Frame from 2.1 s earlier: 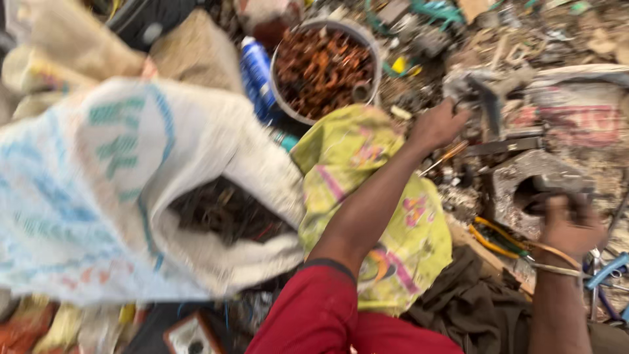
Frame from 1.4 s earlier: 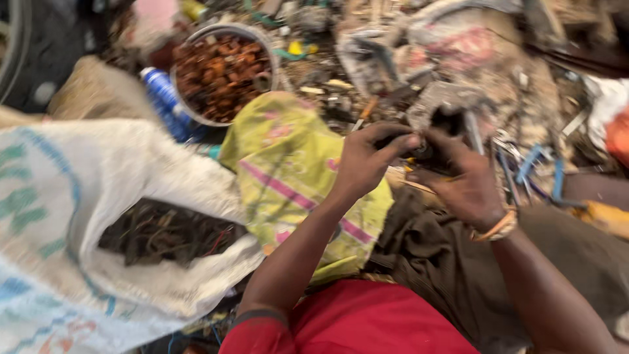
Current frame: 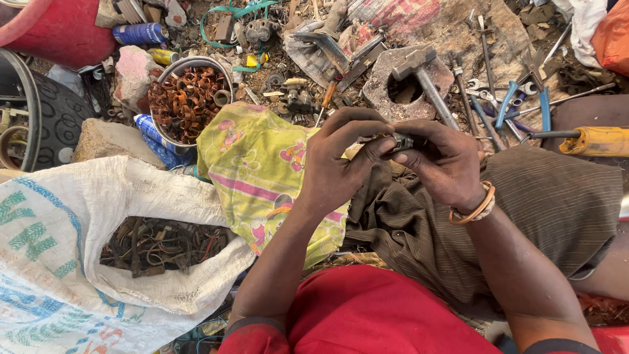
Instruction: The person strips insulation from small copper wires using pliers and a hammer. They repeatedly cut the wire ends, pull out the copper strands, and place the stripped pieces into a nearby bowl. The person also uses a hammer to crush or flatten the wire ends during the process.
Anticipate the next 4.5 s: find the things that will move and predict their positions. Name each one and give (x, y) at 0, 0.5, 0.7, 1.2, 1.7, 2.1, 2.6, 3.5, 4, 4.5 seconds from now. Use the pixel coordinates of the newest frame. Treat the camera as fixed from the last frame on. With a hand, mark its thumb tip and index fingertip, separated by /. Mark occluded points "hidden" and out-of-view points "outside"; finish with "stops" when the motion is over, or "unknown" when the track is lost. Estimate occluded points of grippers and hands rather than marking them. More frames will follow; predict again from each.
small dark metal part with copper windings: (402, 143) (402, 147) (401, 149) (394, 142) (345, 115) (329, 87) (322, 89) (324, 103) stops
pliers with yellow-orange handles: (404, 140) (404, 140) (404, 140) (404, 140) (404, 140) (404, 140) (402, 148) (388, 99) (401, 114) (385, 130)
left hand: (390, 142)/(386, 127) (390, 139)/(387, 129) (390, 145)/(389, 130) (390, 158)/(387, 124) (365, 119)/(357, 97) (318, 81)/(331, 71) (310, 90)/(324, 85) (306, 108)/(331, 93) (312, 110)/(326, 96) (315, 109)/(319, 87)
right hand: (397, 158)/(398, 127) (419, 154)/(398, 133) (415, 157)/(400, 132) (403, 157)/(404, 131) (420, 114)/(417, 104) (407, 138)/(411, 134) (395, 163)/(401, 157) (405, 116)/(377, 91) (401, 132)/(396, 94) (385, 143)/(378, 102)

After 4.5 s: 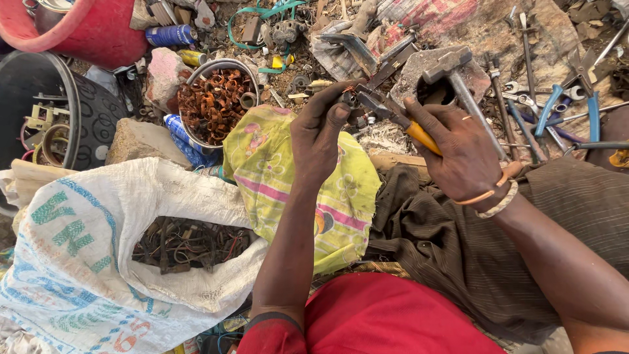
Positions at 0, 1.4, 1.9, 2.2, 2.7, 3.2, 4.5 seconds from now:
small dark metal part with copper windings: (349, 99) (343, 108) (352, 109) (348, 108) (342, 121) (346, 110) (350, 118)
pliers with yellow-orange handles: (413, 129) (404, 140) (412, 138) (410, 141) (402, 174) (398, 174) (397, 181)
left hand: (343, 108)/(347, 86) (314, 82)/(356, 80) (334, 87)/(367, 90) (326, 84)/(364, 87) (331, 84)/(366, 102) (332, 87)/(366, 98) (342, 97)/(360, 117)
right hand: (413, 141)/(407, 100) (406, 152)/(399, 119) (410, 147)/(415, 118) (400, 153)/(401, 135) (415, 171)/(388, 177) (401, 174)/(387, 185) (402, 184)/(395, 199)

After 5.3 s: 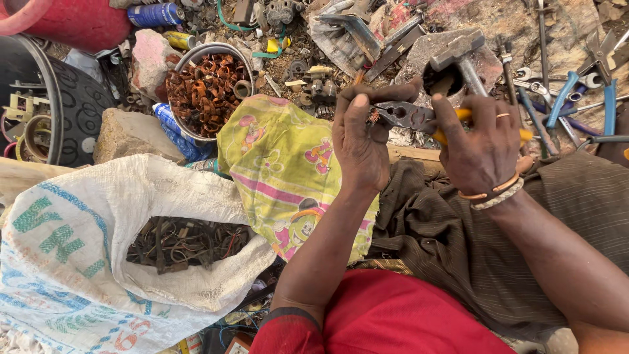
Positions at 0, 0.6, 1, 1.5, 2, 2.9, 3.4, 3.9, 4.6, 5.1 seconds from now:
small dark metal part with copper windings: (374, 116) (368, 117) (370, 118) (410, 126) (413, 128) (419, 133) (420, 127) (395, 115) (369, 120) (367, 118)
pliers with yellow-orange handles: (444, 121) (423, 139) (434, 124) (445, 122) (452, 119) (468, 114) (472, 110) (444, 116) (453, 110) (454, 106)
left hand: (358, 96)/(371, 98) (356, 102)/(369, 101) (363, 99)/(374, 110) (401, 103)/(417, 93) (408, 135)/(406, 117) (402, 129)/(415, 102) (406, 131)/(418, 104) (394, 126)/(391, 102) (349, 111)/(375, 93) (355, 115)/(374, 97)
right hand: (435, 123)/(436, 95) (422, 141)/(422, 117) (411, 138)/(418, 121) (407, 141)/(424, 107) (412, 142)/(427, 109) (426, 147)/(437, 117) (427, 134)/(441, 112) (415, 136)/(423, 112) (455, 115)/(442, 82) (456, 107)/(441, 84)

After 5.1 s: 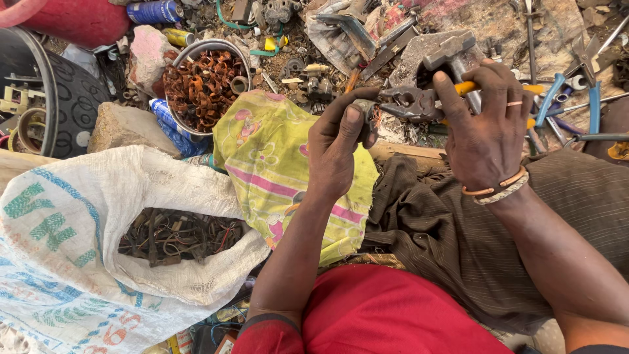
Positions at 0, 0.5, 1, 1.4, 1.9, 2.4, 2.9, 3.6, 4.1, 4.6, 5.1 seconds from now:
small dark metal part with copper windings: (366, 114) (357, 109) (346, 114) (345, 117) (351, 120) (353, 118) (317, 113) (334, 109) (338, 113) stops
pliers with yellow-orange handles: (450, 105) (439, 120) (416, 147) (403, 171) (405, 177) (411, 166) (405, 160) (406, 132) (408, 129) (403, 135) (395, 144)
left hand: (354, 110)/(373, 94) (347, 104)/(365, 95) (332, 97)/(357, 97) (332, 98)/(358, 97) (345, 105)/(360, 108) (347, 112)/(358, 96) (302, 94)/(322, 101) (316, 97)/(338, 103) (326, 98)/(338, 98) (324, 94)/(347, 102) (324, 97)/(349, 103)
right hand: (452, 107)/(437, 83) (434, 121)/(419, 94) (400, 152)/(397, 147) (396, 172)/(384, 164) (399, 175)/(385, 178) (396, 171)/(392, 162) (394, 167)/(387, 162) (413, 150)/(399, 108) (412, 145)/(397, 109) (415, 146)/(392, 111) (409, 158)/(390, 117)

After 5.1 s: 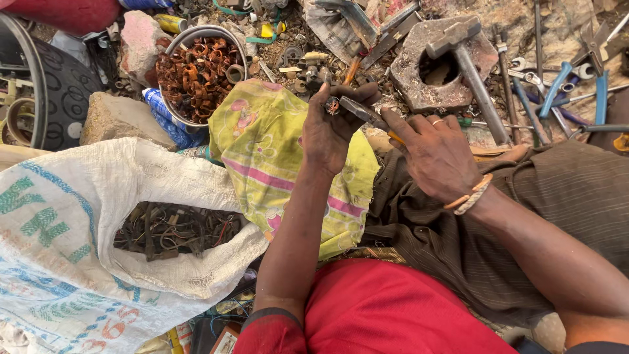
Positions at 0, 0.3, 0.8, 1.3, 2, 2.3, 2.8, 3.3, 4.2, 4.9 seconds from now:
small dark metal part with copper windings: (332, 105) (332, 107) (330, 108) (331, 112) (325, 115) (328, 116) (336, 120) (345, 124) (350, 128) (341, 115)
pliers with yellow-orange handles: (395, 134) (395, 135) (391, 157) (394, 159) (401, 152) (394, 136) (404, 135) (412, 141) (414, 142) (400, 137)
left hand: (321, 86)/(348, 92) (322, 87)/(348, 95) (318, 86)/(343, 93) (322, 87)/(336, 100) (318, 96)/(346, 96) (318, 93)/(351, 88) (325, 94)/(355, 98) (339, 97)/(357, 103) (347, 107)/(369, 109) (321, 87)/(348, 101)
right hand: (410, 148)/(390, 106) (405, 151)/(388, 109) (388, 160)/(383, 134) (390, 161)/(380, 142) (397, 159)/(390, 128) (412, 154)/(384, 114) (413, 142)/(381, 114) (420, 146)/(410, 111) (415, 138)/(416, 123) (403, 154)/(398, 114)

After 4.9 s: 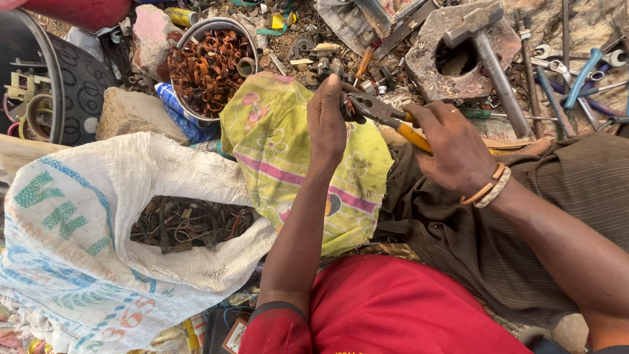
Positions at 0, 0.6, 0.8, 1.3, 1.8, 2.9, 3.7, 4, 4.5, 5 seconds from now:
small dark metal part with copper windings: (349, 107) (339, 110) (342, 110) (347, 115) (352, 103) (362, 97) (359, 97) (356, 95) (361, 92) hidden
pliers with yellow-orange handles: (411, 129) (403, 153) (405, 155) (404, 159) (408, 135) (406, 136) (412, 142) (410, 143) (414, 135) (415, 139)
left hand: (328, 78)/(356, 92) (327, 84)/(351, 98) (334, 86)/(352, 103) (341, 92)/(356, 107) (338, 70)/(349, 74) (353, 66)/(361, 70) (348, 66)/(368, 81) (343, 68)/(365, 79) (348, 66)/(365, 79) (356, 68)/(366, 80)
right hand: (414, 147)/(409, 105) (403, 155)/(388, 148) (407, 153)/(390, 155) (401, 151)/(393, 168) (393, 145)/(397, 142) (390, 140)/(396, 137) (402, 144)/(390, 133) (403, 144)/(393, 145) (398, 145)/(408, 122) (398, 146)/(409, 124)

